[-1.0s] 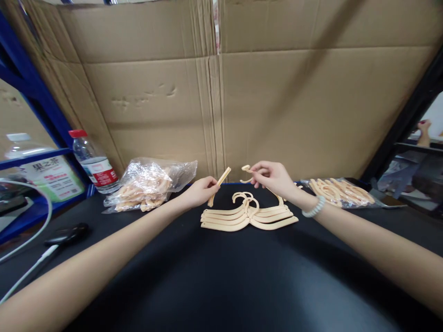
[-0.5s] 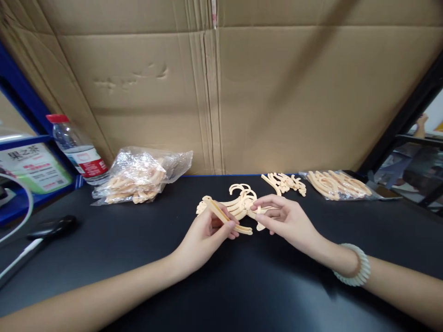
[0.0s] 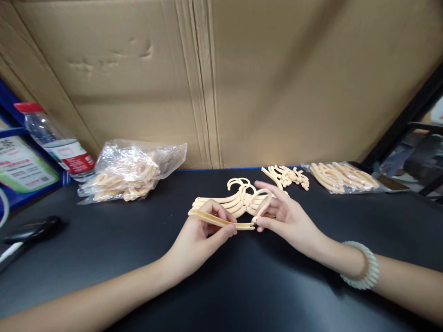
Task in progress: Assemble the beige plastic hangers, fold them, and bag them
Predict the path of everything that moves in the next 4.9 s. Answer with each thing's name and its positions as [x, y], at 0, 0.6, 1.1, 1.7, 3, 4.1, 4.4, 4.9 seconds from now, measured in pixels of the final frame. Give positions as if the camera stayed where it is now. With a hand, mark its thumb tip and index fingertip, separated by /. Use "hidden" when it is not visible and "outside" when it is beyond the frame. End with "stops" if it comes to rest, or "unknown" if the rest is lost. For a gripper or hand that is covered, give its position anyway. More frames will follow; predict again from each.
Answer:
beige plastic hanger arm: [220, 222] [216, 225] [217, 234] [220, 243] [220, 218] [218, 215] [217, 216] [213, 219]
beige plastic hanger hook: [263, 201] [270, 204] [261, 201] [262, 202] [239, 210] [238, 221] [234, 232] [237, 219]
beige plastic hanger arm: [273, 177] [273, 177] [273, 177] [273, 177] [275, 179] [292, 167] [272, 183] [262, 189]
left hand: [237, 226]/[224, 225] [233, 224]/[219, 227] [235, 230]/[222, 234] [240, 238]/[224, 245] [237, 219]/[228, 219] [233, 209]/[228, 225] [233, 210]/[230, 234] [233, 210]/[232, 206]
right hand: [255, 221]/[252, 190] [255, 218]/[256, 218] [253, 217]/[252, 221] [253, 219]/[256, 221] [282, 178]/[276, 180] [298, 165]/[294, 161] [283, 185]/[273, 189] [263, 214]/[262, 179]

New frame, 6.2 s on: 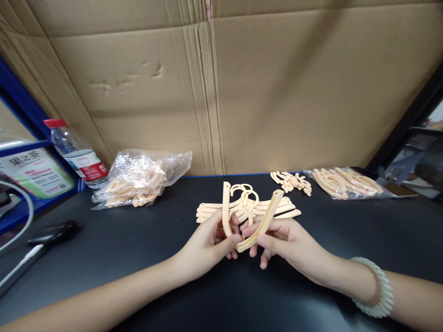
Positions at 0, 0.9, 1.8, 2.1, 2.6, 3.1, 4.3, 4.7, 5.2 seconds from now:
beige plastic hanger arm: [226, 216] [218, 217] [220, 221] [222, 221] [224, 225] [222, 219] [221, 240] [220, 219] [221, 205]
beige plastic hanger hook: [235, 227] [230, 223] [229, 228] [231, 229] [238, 230] [250, 220] [248, 219] [246, 199] [245, 187]
beige plastic hanger arm: [264, 224] [266, 219] [266, 219] [265, 222] [263, 225] [266, 218] [275, 242] [268, 220] [264, 207]
beige plastic hanger: [248, 214] [248, 214] [248, 214] [248, 214] [248, 214] [248, 214] [248, 214] [248, 214] [245, 198]
stack of beige plastic hangers: [246, 204] [246, 204] [246, 204] [246, 204] [246, 204] [246, 204] [246, 204] [246, 204] [244, 191]
left hand: [247, 234]/[237, 227] [244, 243]/[229, 229] [245, 246]/[231, 235] [247, 249]/[232, 233] [248, 252]/[235, 240] [249, 250]/[233, 232] [231, 246]/[232, 252] [236, 251]/[244, 240] [237, 247]/[241, 224]
right hand: [255, 237]/[243, 235] [253, 238]/[246, 228] [253, 237]/[249, 231] [253, 239]/[251, 237] [248, 246]/[248, 241] [248, 243]/[251, 239] [286, 245]/[285, 230] [277, 221]/[280, 218] [268, 210]/[261, 193]

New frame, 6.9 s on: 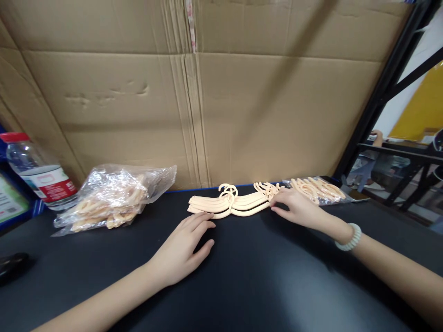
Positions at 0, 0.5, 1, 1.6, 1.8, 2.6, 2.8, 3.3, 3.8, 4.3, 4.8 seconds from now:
beige plastic hanger arm: [209, 214] [211, 214] [211, 215] [211, 222] [213, 223] [212, 224] [210, 220] stops
beige plastic hanger hook: [230, 196] [231, 197] [230, 198] [229, 202] [230, 203] [233, 196] [231, 188] [222, 184] [218, 192] [219, 196] [221, 200]
beige plastic hanger arm: [251, 211] [254, 216] [254, 216] [253, 217] [256, 220] [258, 235] [251, 221] stops
small beige plastic hanger clip: hidden hidden hidden hidden hidden [291, 180] [282, 189] [284, 192] [283, 196] [280, 199] [277, 199]
left hand: [210, 240]/[216, 230] [210, 239]/[217, 230] [208, 235]/[212, 217] [206, 233]/[212, 221] [207, 231]/[212, 220] [204, 226]/[206, 231] [201, 225]/[204, 226] [202, 222]/[209, 223] [202, 224]/[207, 226] stops
right hand: [275, 206]/[271, 209] [300, 189]/[293, 191] [293, 195]/[283, 196] [290, 194]/[285, 196] [291, 194]/[286, 196] [297, 170]/[294, 172] [284, 181]/[280, 186] [273, 201]/[275, 198] [274, 209]/[272, 210] [273, 212]/[273, 214] [269, 214]/[272, 215]

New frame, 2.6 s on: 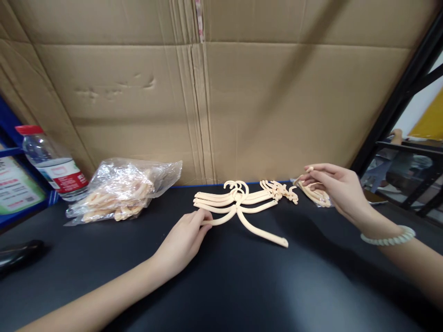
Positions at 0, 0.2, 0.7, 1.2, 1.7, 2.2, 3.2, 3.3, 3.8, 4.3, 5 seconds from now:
beige plastic hanger hook: [238, 194] [236, 185] [227, 180] [223, 189] [224, 193] [226, 197] [225, 191] [224, 191] [222, 190] [221, 178] [225, 183]
beige plastic hanger arm: [264, 234] [257, 220] [256, 214] [255, 217] [255, 216] [255, 217] [253, 214] [253, 214] [253, 213] [253, 212] [254, 215]
small beige plastic hanger clip: [300, 178] [291, 187] [293, 191] [292, 195] [288, 198] [285, 198] [286, 197] [286, 197] [288, 195] [290, 194] [284, 197]
right hand: [308, 168]/[305, 170] [293, 179]/[289, 184] [281, 200]/[283, 197] [281, 209]/[279, 210] [281, 212]/[281, 214] [276, 213]/[280, 215] [271, 213]/[278, 210] [272, 212]/[279, 209] [273, 210]/[281, 207] [272, 207]/[281, 207] [275, 209]/[282, 213]

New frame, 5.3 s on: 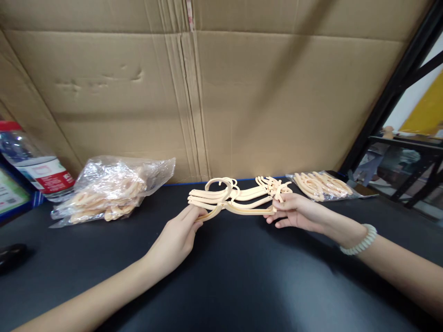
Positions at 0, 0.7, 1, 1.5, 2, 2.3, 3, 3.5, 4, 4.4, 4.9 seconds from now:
beige plastic hanger arm: [208, 216] [209, 216] [206, 214] [207, 226] [210, 246] [206, 243] [196, 239] stops
beige plastic hanger hook: [221, 184] [222, 176] [218, 175] [227, 190] [236, 218] [232, 214] stops
beige plastic hanger arm: [250, 212] [250, 210] [248, 208] [258, 217] [262, 240] [259, 235] [254, 230] stops
small beige plastic hanger clip: [279, 194] [281, 192] [282, 190] [296, 203] [298, 226] [295, 224] [290, 221] stops
left hand: [200, 219]/[207, 222] [201, 220]/[208, 222] [202, 219]/[208, 215] [201, 231]/[203, 232] [202, 248]/[205, 247] [202, 244]/[204, 247] [186, 208]/[191, 207] [186, 209]/[193, 201] stops
right hand: [269, 204]/[275, 207] [266, 206]/[276, 206] [270, 196]/[271, 201] [297, 200]/[295, 198] [302, 235]/[292, 225] [295, 233]/[292, 225] [291, 226]/[293, 221] [286, 213]/[288, 210] [294, 190]/[288, 189] [290, 193]/[286, 193] [288, 193]/[286, 195]

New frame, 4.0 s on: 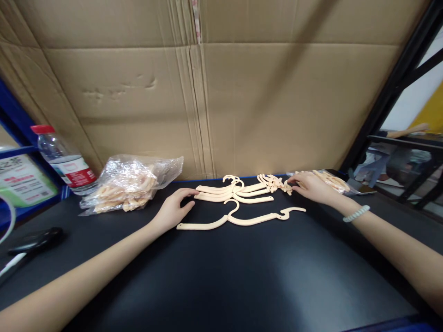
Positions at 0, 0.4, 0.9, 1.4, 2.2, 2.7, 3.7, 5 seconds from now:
small beige plastic hanger clip: hidden hidden hidden hidden [291, 171] [285, 175] [286, 178] [281, 182]
beige plastic hanger: [233, 196] [233, 196] [233, 196] [234, 197] [233, 191] [232, 183] [234, 185] [235, 186]
left hand: [194, 201]/[199, 194] [195, 201]/[200, 196] [195, 201]/[199, 197] [197, 202]/[199, 200] [199, 198]/[194, 200] stops
right hand: [292, 186]/[287, 185] [288, 188]/[285, 189] [286, 188]/[285, 191] [286, 190]/[285, 192] [294, 165]/[294, 168] [287, 171]/[285, 174] [276, 188]/[278, 191] [274, 194]/[282, 194]

